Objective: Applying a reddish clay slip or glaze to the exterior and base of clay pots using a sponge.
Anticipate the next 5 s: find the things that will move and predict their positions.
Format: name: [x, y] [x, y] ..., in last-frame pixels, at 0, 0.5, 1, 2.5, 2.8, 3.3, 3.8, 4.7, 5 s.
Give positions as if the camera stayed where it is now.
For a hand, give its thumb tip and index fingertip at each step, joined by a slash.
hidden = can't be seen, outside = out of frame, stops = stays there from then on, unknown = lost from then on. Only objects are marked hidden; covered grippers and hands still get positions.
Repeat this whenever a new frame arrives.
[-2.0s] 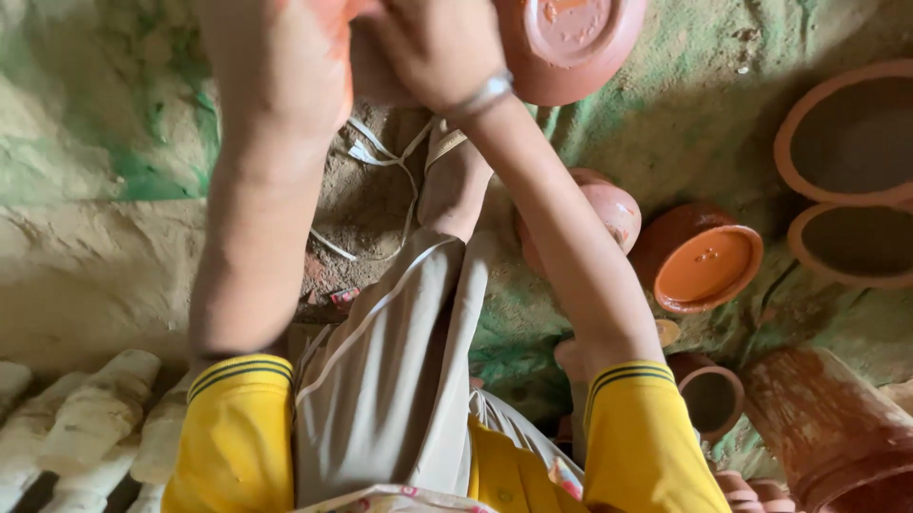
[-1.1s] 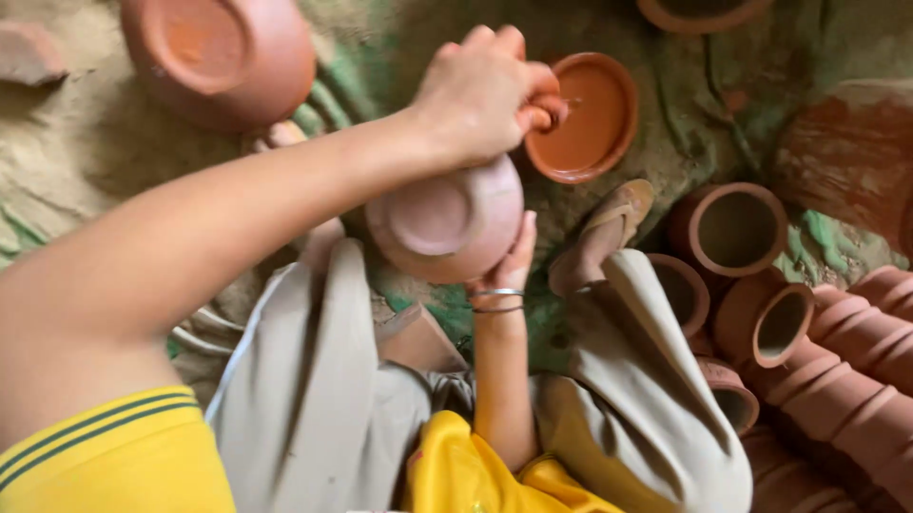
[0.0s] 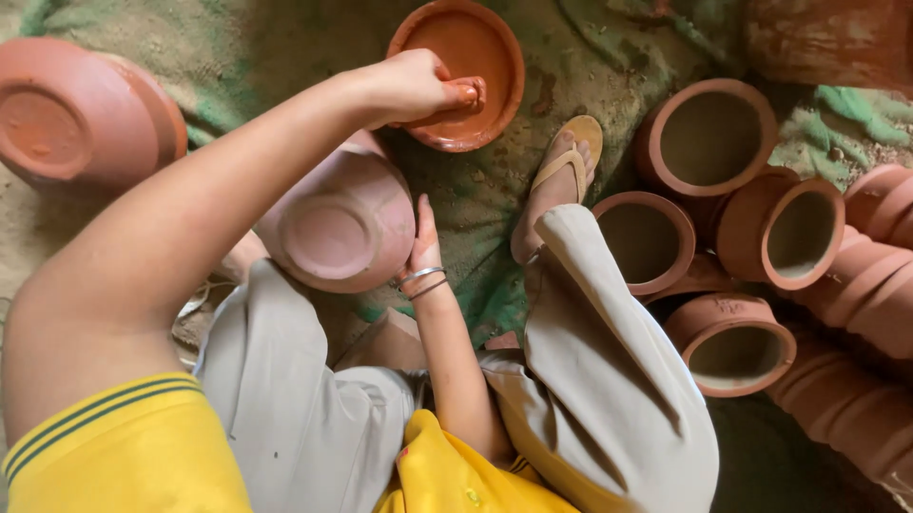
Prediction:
small clay pot with embossed mark: [337, 218] [345, 227] [348, 232] [403, 213] [415, 197] [429, 200] [437, 193] stops
slip-soaked reddish sponge: [465, 94] [473, 88] [476, 82] [282, 177] [360, 256] [333, 218] [355, 272] [341, 258] [343, 262]
left hand: [476, 104]/[450, 120] [469, 111]/[456, 98] [459, 102]/[462, 84] [300, 196]/[292, 148] [336, 258]/[353, 226] [320, 248]/[345, 221] [324, 273]/[355, 239] [341, 285]/[342, 237] [338, 279]/[346, 252]
right hand: [425, 195]/[382, 192] [422, 201]/[388, 199] [422, 203]/[390, 200] [461, 206]/[420, 185] [482, 218]/[437, 179] [503, 229]/[452, 183] [508, 227]/[468, 180] [515, 239]/[473, 185] [494, 227]/[466, 186]

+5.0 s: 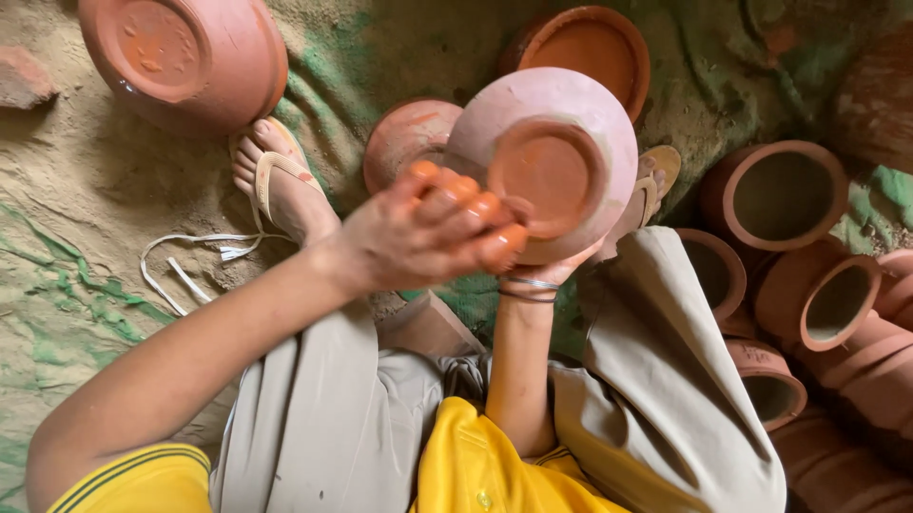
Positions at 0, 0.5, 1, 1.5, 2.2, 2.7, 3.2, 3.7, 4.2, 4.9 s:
small clay pot with embossed mark: [542, 164] [520, 160] [528, 145] [489, 187] [496, 205] [491, 206] [505, 195] [500, 194] [508, 174] [477, 183]
slip-soaked reddish sponge: [506, 221] [539, 231] [552, 205] [412, 82] [417, 121] [403, 123] [422, 196] [405, 227] [434, 208] [369, 108]
left hand: [490, 236]/[518, 213] [569, 248]/[571, 233] [537, 213]/[566, 172] [409, 96]/[419, 70] [418, 151]/[402, 86] [416, 163]/[392, 61] [406, 210]/[441, 176] [411, 226]/[438, 198] [414, 214]/[424, 167] [382, 149]/[393, 105]
right hand: [610, 218]/[584, 166] [641, 243]/[585, 163] [648, 262]/[582, 159] [647, 244]/[554, 182] [654, 268]/[559, 168] [639, 282]/[558, 169] [640, 277]/[564, 172] [640, 300]/[563, 170] [628, 224]/[536, 224] [624, 231]/[526, 198]

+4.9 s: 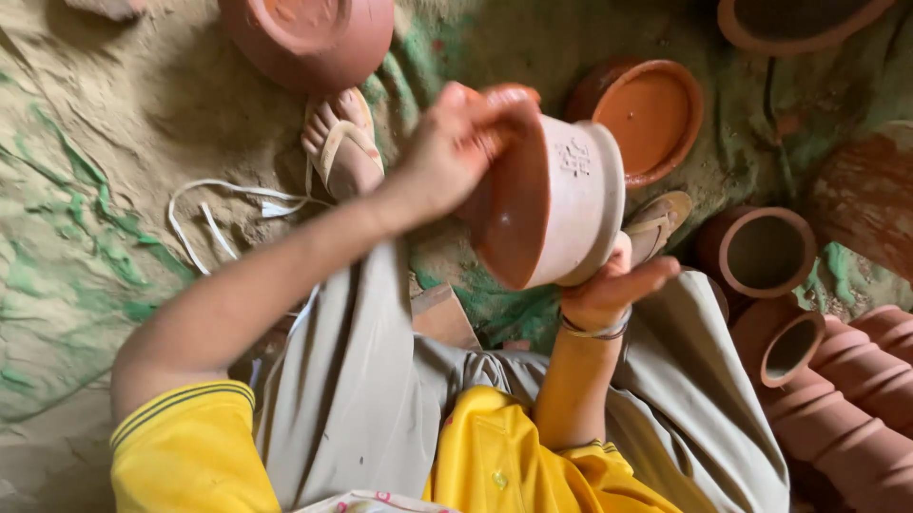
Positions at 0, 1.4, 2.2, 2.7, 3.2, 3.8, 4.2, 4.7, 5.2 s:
small clay pot with embossed mark: [545, 201] [500, 204] [518, 205] [488, 225] [518, 221] [524, 214] [526, 209] [544, 183] [516, 226]
slip-soaked reddish sponge: [506, 114] [515, 98] [539, 132] [482, 128] [557, 190] [552, 140] [553, 158] [561, 258] [537, 108]
left hand: [502, 152]/[531, 117] [516, 115]/[534, 106] [531, 165]/[547, 143] [486, 135]/[501, 124] [546, 217]/[564, 206] [542, 180]/[566, 165] [544, 187]/[568, 168] [546, 267]/[558, 247] [542, 105]/[554, 103]
right hand: [673, 269]/[585, 224] [651, 319]/[542, 268] [671, 272]/[539, 236] [632, 335]/[547, 283] [648, 297]/[552, 271] [684, 283]/[554, 248] [649, 278]/[550, 243] [708, 251]/[564, 214] [685, 355]/[582, 304]

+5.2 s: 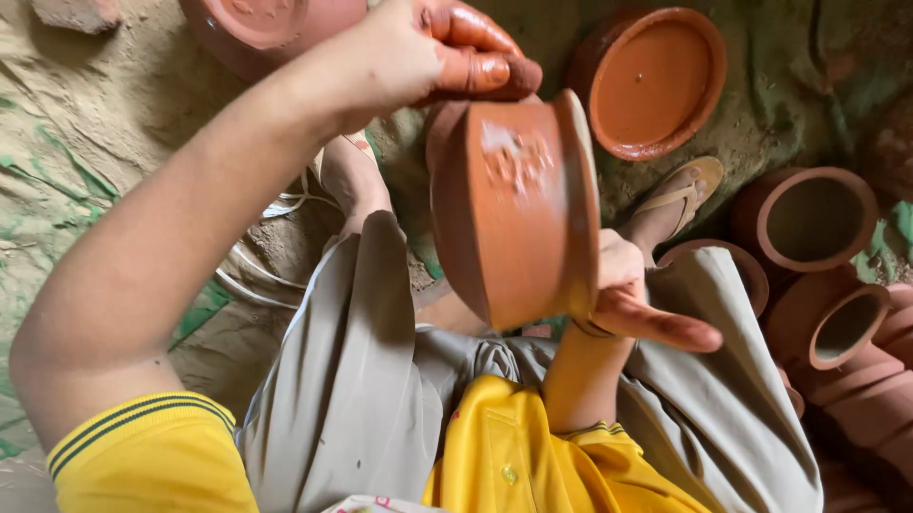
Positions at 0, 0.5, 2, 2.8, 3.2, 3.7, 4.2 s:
small clay pot with embossed mark: [511, 209] [514, 174] [517, 180] [559, 190] [546, 186] [570, 158] [611, 165]
slip-soaked reddish sponge: [506, 78] [535, 199] [505, 196] [459, 64] [555, 92] [533, 161] [524, 161]
left hand: [510, 76]/[528, 70] [526, 234]/[539, 221] [515, 207]/[507, 186] [454, 59]/[470, 54] [539, 120]/[563, 77] [514, 212]/[538, 181] [505, 205]/[524, 166]
right hand: [708, 341]/[590, 288] [663, 226]/[553, 227] [659, 238]/[543, 219] [684, 304]/[576, 243] [685, 258]/[584, 163] [693, 205]/[622, 131] [709, 222]/[644, 157]

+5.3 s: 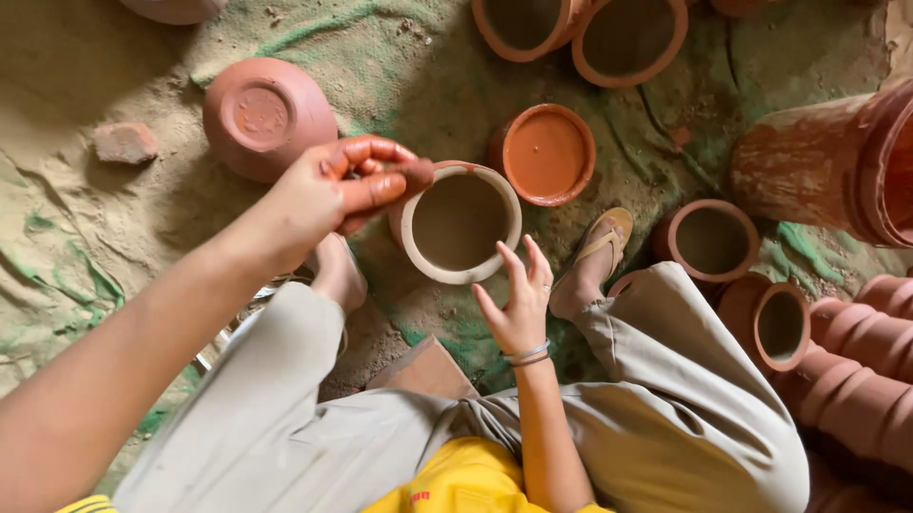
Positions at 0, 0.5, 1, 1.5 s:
slip-soaked reddish sponge: [402, 180] [461, 175] [426, 190] [461, 218]
left hand: [399, 191]/[415, 172] [453, 186]/[466, 176] [415, 218]/[436, 213] [465, 249]/[462, 219]
right hand: [474, 289]/[499, 247] [481, 281]/[517, 229] [479, 285]/[512, 230] [478, 286]/[512, 236]

